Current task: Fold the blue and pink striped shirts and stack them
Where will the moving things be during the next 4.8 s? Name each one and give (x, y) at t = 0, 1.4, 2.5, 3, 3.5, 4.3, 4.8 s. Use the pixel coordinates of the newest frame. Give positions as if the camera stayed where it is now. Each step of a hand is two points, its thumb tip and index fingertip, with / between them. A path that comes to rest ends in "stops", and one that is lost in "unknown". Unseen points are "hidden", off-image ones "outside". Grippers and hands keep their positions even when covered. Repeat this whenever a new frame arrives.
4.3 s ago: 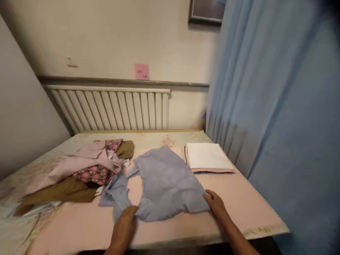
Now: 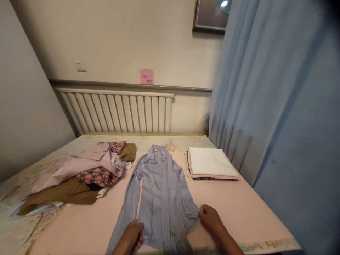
left hand: (144, 222)/(143, 227) (123, 192)/(121, 191) (150, 232)/(149, 227) (129, 233)/(131, 236) (132, 230)/(135, 233) (135, 221)/(134, 220) (118, 232)/(119, 227)
right hand: (202, 211)/(203, 216) (203, 214)/(201, 219) (190, 219)/(189, 214) (208, 210)/(207, 214) (207, 209)/(206, 207) (209, 212)/(206, 209) (210, 211)/(207, 210)

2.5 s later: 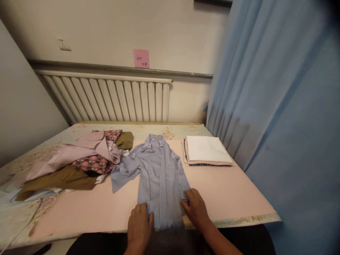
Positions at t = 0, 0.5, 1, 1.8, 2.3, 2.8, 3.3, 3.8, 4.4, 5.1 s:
left hand: (149, 212)/(147, 207) (128, 213)/(130, 216) (131, 210)/(135, 213) (133, 203)/(133, 202) (118, 212)/(119, 208) (119, 220)/(119, 216) (142, 199)/(143, 190) (147, 199)/(146, 188) stops
right hand: (186, 200)/(184, 196) (202, 192)/(201, 195) (201, 191)/(201, 190) (203, 194)/(201, 191) (204, 193)/(201, 192) (204, 195)/(202, 194) (183, 208)/(181, 209) (167, 196)/(169, 193) (161, 216)/(165, 214) (210, 136)/(208, 132)

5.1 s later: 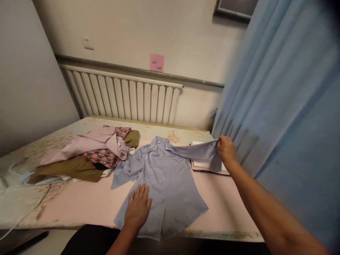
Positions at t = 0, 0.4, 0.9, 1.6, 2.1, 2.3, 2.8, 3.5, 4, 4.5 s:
left hand: (149, 199)/(148, 188) (149, 198)/(148, 188) (127, 201)/(126, 196) (122, 208)/(124, 204) (147, 225)/(149, 210) (154, 235)/(166, 220) (148, 239)/(165, 219) (153, 206)/(157, 206) (157, 208)/(161, 207) (164, 231)/(166, 221)
right hand: (219, 143)/(217, 139) (206, 183)/(205, 183) (204, 201)/(202, 201) (209, 204)/(206, 202) (194, 218)/(189, 211) (179, 241)/(172, 225) (180, 240)/(168, 223) (180, 214)/(176, 222) (172, 229)/(164, 223) (175, 244)/(170, 239)

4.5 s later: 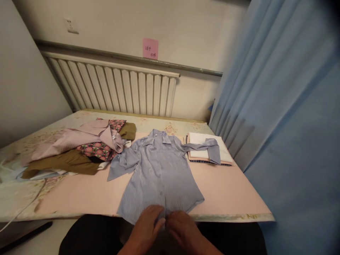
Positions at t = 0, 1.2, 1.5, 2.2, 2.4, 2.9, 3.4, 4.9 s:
blue striped shirt: (160, 173) (160, 176) (159, 176) (159, 174) (158, 171) (156, 165) stops
left hand: (161, 217)/(162, 208) (121, 205)/(123, 202) (122, 203)/(121, 199) (143, 173)/(147, 174) (141, 173)/(145, 167) (142, 174)/(147, 168) (146, 177)/(150, 171) (144, 174)/(149, 171)
right hand: (171, 228)/(166, 223) (203, 193)/(201, 187) (185, 187)/(183, 179) (180, 189)/(178, 179) (180, 189)/(178, 180) (157, 143)/(157, 145) (149, 134)/(150, 134) (138, 135)/(137, 136)

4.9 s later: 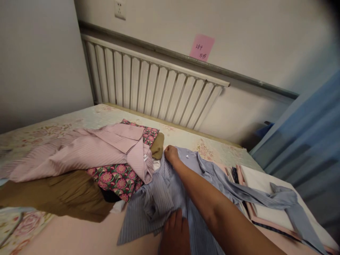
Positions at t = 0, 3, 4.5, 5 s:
right hand: (168, 149)/(166, 150) (220, 167)/(220, 167) (198, 162)/(197, 163) (195, 161)/(193, 160)

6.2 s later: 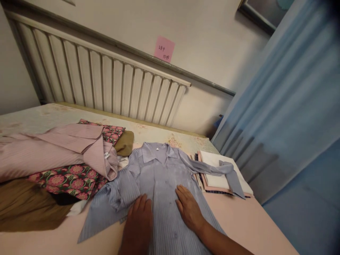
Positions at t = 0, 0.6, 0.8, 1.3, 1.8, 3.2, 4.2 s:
blue striped shirt: (166, 198) (161, 208) (160, 207) (161, 208) (160, 207) (160, 211) (163, 211)
left hand: (146, 211)/(150, 202) (128, 198)/(128, 192) (130, 195)/(131, 192) (139, 191)/(139, 182) (131, 191)/(129, 180) (129, 208)/(131, 190) (129, 205)/(132, 191)
right hand: (178, 200)/(173, 189) (179, 199)/(175, 189) (179, 199)/(174, 189) (180, 199)/(175, 189) (180, 199)/(175, 189) (180, 198)/(175, 189) (200, 213)/(195, 200)

